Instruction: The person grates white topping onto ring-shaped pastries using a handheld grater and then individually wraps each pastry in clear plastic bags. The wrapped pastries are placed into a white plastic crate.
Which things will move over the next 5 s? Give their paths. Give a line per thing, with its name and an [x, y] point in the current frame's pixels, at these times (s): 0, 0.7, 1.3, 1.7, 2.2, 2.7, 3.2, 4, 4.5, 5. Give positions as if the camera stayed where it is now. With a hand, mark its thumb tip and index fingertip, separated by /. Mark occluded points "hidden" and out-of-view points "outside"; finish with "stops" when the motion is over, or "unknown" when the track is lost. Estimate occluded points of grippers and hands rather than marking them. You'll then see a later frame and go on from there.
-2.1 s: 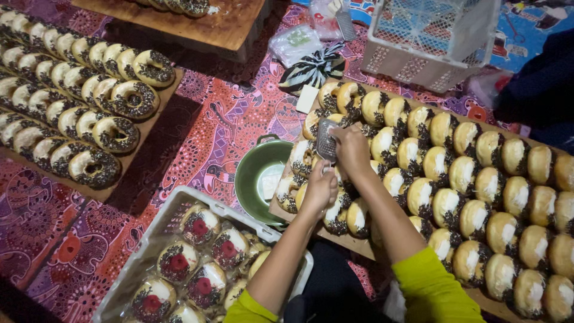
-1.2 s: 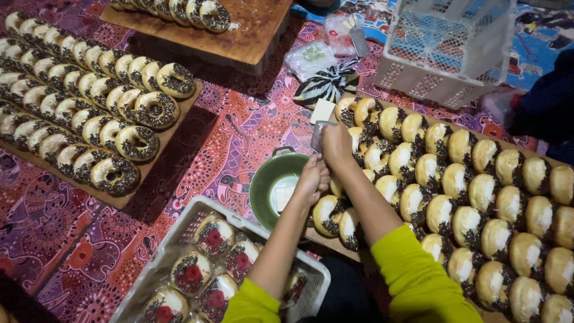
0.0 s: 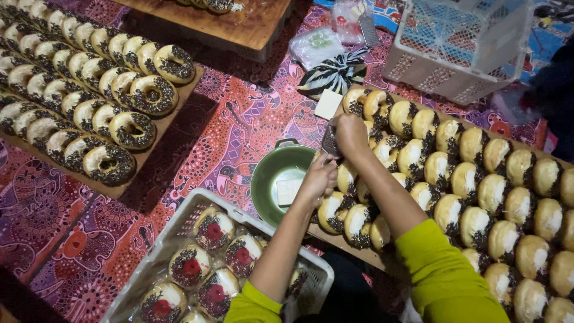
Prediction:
metal hand grater: [330, 142] [333, 142] [332, 140] [328, 137] [323, 146] [324, 199] [296, 281] [296, 312] [289, 300] [287, 295]
left hand: [334, 163]/[335, 156] [327, 164]/[329, 159] [327, 161]/[329, 156] [327, 162]/[329, 156] [315, 178]/[318, 171] [316, 248]/[319, 233] outside [297, 317]/[296, 308] [305, 317]/[304, 311] [304, 318]/[304, 315]
right hand: [345, 131]/[335, 127] [349, 129]/[337, 121] [335, 128]/[335, 123] [334, 126]/[334, 122] [342, 120]/[342, 116] [361, 109]/[361, 106] [388, 267]/[378, 252] [286, 193]/[283, 178] [278, 198]/[272, 175] [272, 185]/[267, 179]

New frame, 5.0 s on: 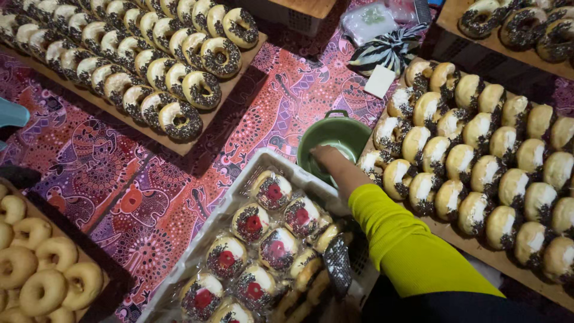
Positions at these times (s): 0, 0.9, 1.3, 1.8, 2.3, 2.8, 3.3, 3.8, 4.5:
metal hand grater: [338, 263] [317, 242] [329, 237] outside outside outside outside outside outside
white cheese block: hidden [344, 136] [529, 248] outside outside outside outside outside outside
left hand: [356, 284]/[354, 283] [335, 278]/[337, 280] [343, 277]/[345, 283] outside outside outside outside outside outside
right hand: [319, 160]/[313, 154] [359, 135]/[352, 125] [564, 276]/[555, 241] outside outside outside outside outside outside

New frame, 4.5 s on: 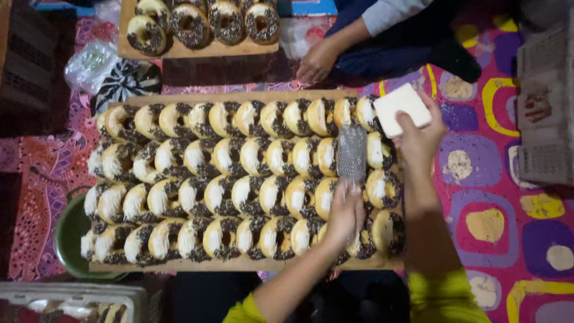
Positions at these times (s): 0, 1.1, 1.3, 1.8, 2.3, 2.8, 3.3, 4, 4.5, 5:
metal hand grater: [352, 153] [317, 116] [321, 127] [294, 128] [291, 162] [265, 141] [236, 123] [214, 121] [196, 134] [189, 148]
white cheese block: [401, 110] [338, 116] [335, 107] [313, 117] [292, 120] [273, 122] [251, 120] [226, 115] [214, 107] [201, 106]
left hand: [355, 191]/[359, 184] [331, 146]/[333, 143] [331, 154]/[335, 149] [306, 161]/[308, 156] [296, 192]/[297, 183] [277, 168]/[280, 162] [252, 155]/[255, 147] [228, 152]/[232, 144] [208, 170]/[211, 157] [192, 178]/[198, 168]
right hand: [401, 117]/[418, 94] [337, 120]/[349, 98] [331, 105]/[342, 87] [313, 121]/[322, 100] unknown

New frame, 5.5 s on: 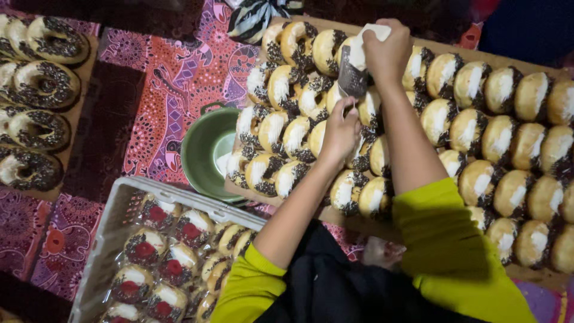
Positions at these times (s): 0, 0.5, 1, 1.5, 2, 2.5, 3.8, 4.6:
metal hand grater: [351, 72] [325, 49] [301, 52] [296, 75] [268, 39] [217, 107] [211, 145] [211, 145]
white cheese block: [368, 44] [348, 41] [329, 30] [309, 21] [286, 28] [293, 3] [210, 170] [247, 202]
left hand: [357, 112]/[358, 101] [335, 90]/[335, 79] [307, 96]/[309, 83] [297, 117]/[299, 103] [276, 72]/[278, 63] [218, 152]/[222, 136] [210, 202]/[209, 186] [381, 239]/[376, 224]
right hand: [371, 30]/[379, 21] [348, 28]/[357, 16] [332, 21]/[334, 7] [311, 4]/outside [277, 13]/[287, 7] outside [277, 213]/[279, 202] [440, 258]/[449, 247]

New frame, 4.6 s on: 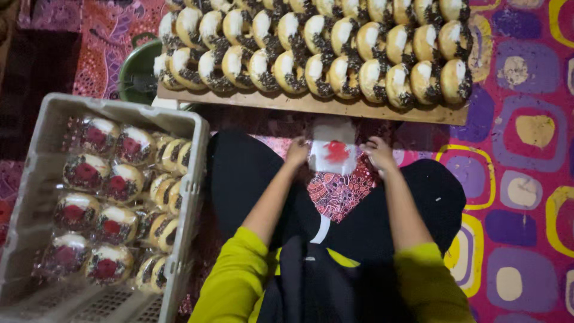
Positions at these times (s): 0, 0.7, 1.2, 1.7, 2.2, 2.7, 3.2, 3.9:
donut with cream and sprinkles: [456, 82] [456, 82] [456, 82] [460, 71] [458, 105] [463, 101] [453, 107] [376, 144]
clear plastic bag with red logo: hidden [324, 155] [325, 151] [307, 147] [304, 162] [298, 125] [311, 121] [362, 127]
left hand: [308, 141]/[303, 132] [322, 162]/[312, 141] [311, 139]/[301, 131] [286, 128]/[297, 128] [287, 137]/[297, 137] [279, 103]/[291, 100] [284, 98]/[299, 94] [334, 105]/[346, 98]
right hand: [358, 143]/[365, 135] [326, 140]/[330, 139] [325, 155]/[324, 139] [449, 75]/[515, 83] [441, 122]/[512, 100] [450, 125]/[511, 119] [433, 120]/[504, 119] [363, 159]/[452, 134]

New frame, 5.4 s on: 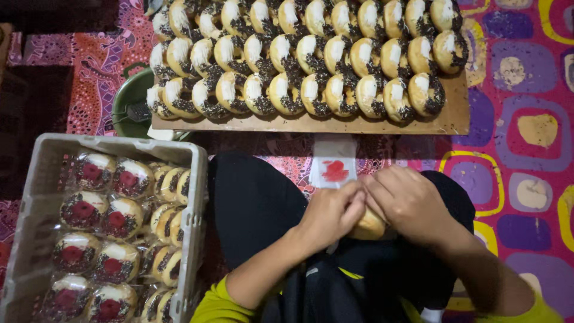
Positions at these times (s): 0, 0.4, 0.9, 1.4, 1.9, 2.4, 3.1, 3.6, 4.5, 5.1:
donut with cream and sprinkles: [369, 221] [297, 207] [234, 194] [230, 209] [383, 172] [392, 168] stops
donut with cream and sprinkles: [426, 94] [426, 94] [426, 94] [426, 94] [426, 94] [426, 94] [427, 99] [447, 127] [371, 184] [361, 192]
clear plastic bag with red logo: [369, 221] [297, 207] [234, 196] [230, 209] [383, 172] [392, 168] stops
clear plastic bag with red logo: hidden hidden hidden hidden [333, 179] [336, 182] [305, 172] [300, 185] [360, 171] [358, 190]
left hand: [359, 196]/[362, 192] [339, 242]/[351, 240] [224, 192]/[228, 188] [227, 222]/[229, 222] [265, 245]/[256, 231] [324, 183]/[315, 167] [285, 154]/[299, 153] [288, 163]/[303, 159] [355, 162]/[353, 157] [350, 186]/[330, 160]
right hand: [376, 198]/[375, 182] [353, 248]/[343, 201] [263, 175]/[258, 177] [257, 200]/[260, 193] [389, 169]/[403, 162] [323, 171]/[322, 168] [413, 109]/[474, 95] [438, 151]/[499, 134] [368, 201]/[439, 151] [375, 189]/[376, 176]

